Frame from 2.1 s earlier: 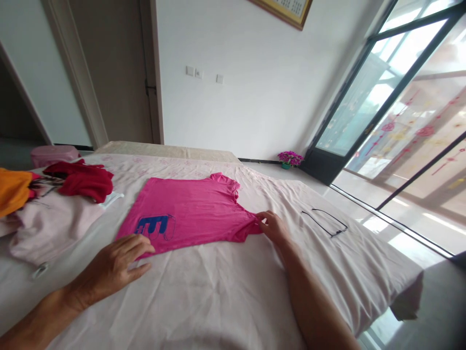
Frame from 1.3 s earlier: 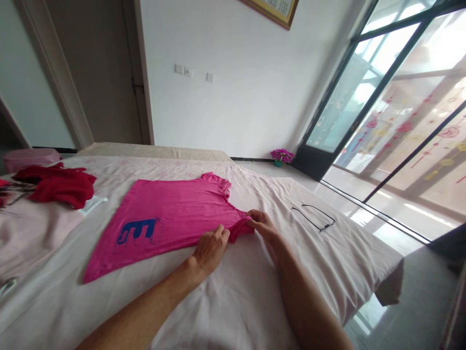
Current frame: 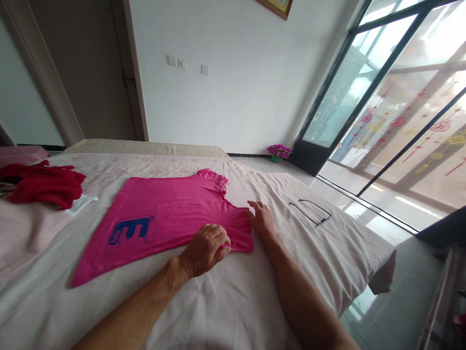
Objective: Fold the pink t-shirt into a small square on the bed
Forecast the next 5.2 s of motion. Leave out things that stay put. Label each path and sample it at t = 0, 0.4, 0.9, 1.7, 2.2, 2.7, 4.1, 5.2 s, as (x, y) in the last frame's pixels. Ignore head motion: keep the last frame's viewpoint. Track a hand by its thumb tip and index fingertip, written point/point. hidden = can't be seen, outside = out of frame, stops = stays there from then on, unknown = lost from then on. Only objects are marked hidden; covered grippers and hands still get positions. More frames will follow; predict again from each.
pink t-shirt: (170, 213) (169, 214) (175, 210) (171, 206) (169, 197) (170, 196) (166, 196) (163, 206)
left hand: (229, 248)/(228, 247) (232, 266)/(236, 262) (126, 270)/(140, 260) (91, 241)/(95, 239) (114, 199)/(114, 202) (115, 202)/(112, 195) (122, 208)/(123, 199) (133, 227)/(146, 222)
right hand: (247, 210)/(248, 202) (239, 216)/(240, 206) (253, 223)/(247, 223) (241, 217)/(236, 216) (222, 180)/(223, 187) (222, 183)/(222, 181) (211, 199)/(209, 192) unknown

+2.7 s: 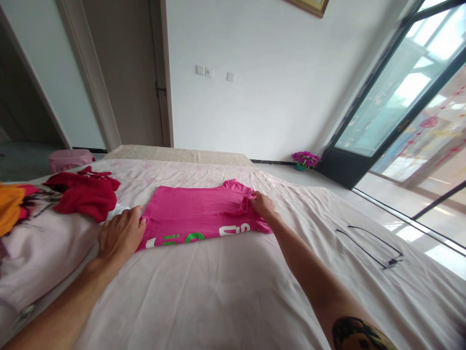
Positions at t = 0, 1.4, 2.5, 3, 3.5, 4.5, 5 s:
pink t-shirt: (198, 213) (196, 214) (193, 227) (194, 225) (192, 226) (193, 223) (196, 223)
left hand: (144, 218)/(142, 209) (150, 226)/(152, 213) (162, 253)/(174, 245) (202, 269)/(210, 244) (202, 270)/(210, 246) (188, 250)/(199, 241) (157, 231)/(155, 216)
right hand: (253, 198)/(252, 195) (244, 221)/(240, 211) unknown

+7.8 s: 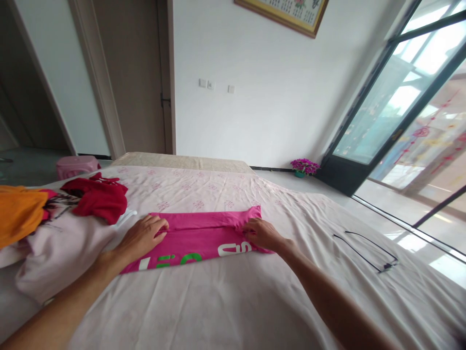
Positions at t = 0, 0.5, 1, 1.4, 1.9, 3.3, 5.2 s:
left hand: (163, 232)/(166, 231) (189, 221)/(190, 217) (175, 228)/(173, 216) (174, 225)/(173, 217) (172, 224)/(172, 216) (132, 234)/(141, 237) unknown
right hand: (248, 232)/(244, 232) (244, 210)/(243, 202) unknown

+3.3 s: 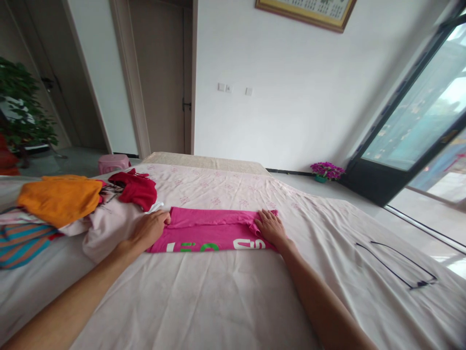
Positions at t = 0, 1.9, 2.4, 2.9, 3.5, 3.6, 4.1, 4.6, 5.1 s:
pink t-shirt: (213, 229) (218, 229) (239, 231) stops
right hand: (257, 221)/(258, 212) (258, 220)/(258, 213) (259, 220)/(259, 213) (259, 220)/(259, 214) (259, 220)/(259, 213) (258, 220)/(259, 213) (262, 220)/(257, 214) (244, 225)/(247, 229) (237, 227)/(239, 226)

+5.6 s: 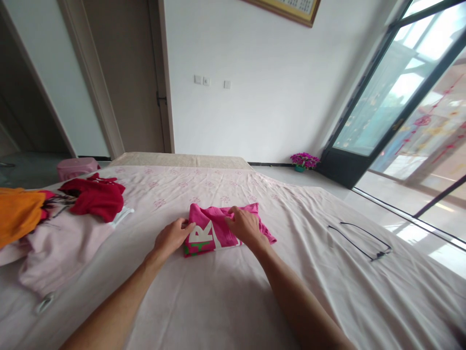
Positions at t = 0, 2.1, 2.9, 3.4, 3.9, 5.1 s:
pink t-shirt: (223, 228) (233, 225) (253, 223) (225, 229) (227, 231) (224, 227)
left hand: (194, 224)/(189, 224) (203, 220)/(204, 217) (245, 218)/(237, 214) (206, 222)/(202, 207) (225, 222)/(222, 211) (223, 249)/(224, 237)
right hand: (230, 217)/(230, 215) (225, 215)/(220, 208) unknown

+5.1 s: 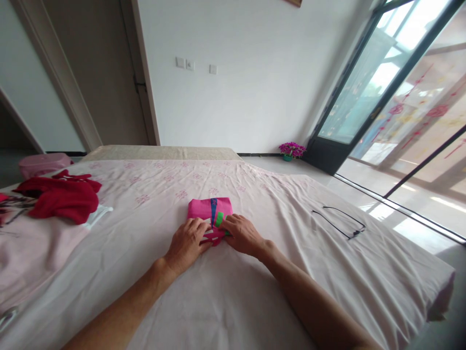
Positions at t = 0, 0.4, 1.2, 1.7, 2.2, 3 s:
left hand: (211, 241)/(212, 229) (208, 231)/(212, 227) (210, 216)/(208, 205) (204, 222)/(198, 207) (196, 224)/(192, 209) (202, 213)/(201, 201)
right hand: (227, 236)/(220, 231) (229, 231)/(222, 229) (212, 211)/(214, 200) (217, 212)/(214, 204) (206, 214)/(207, 202) (201, 216)/(199, 203)

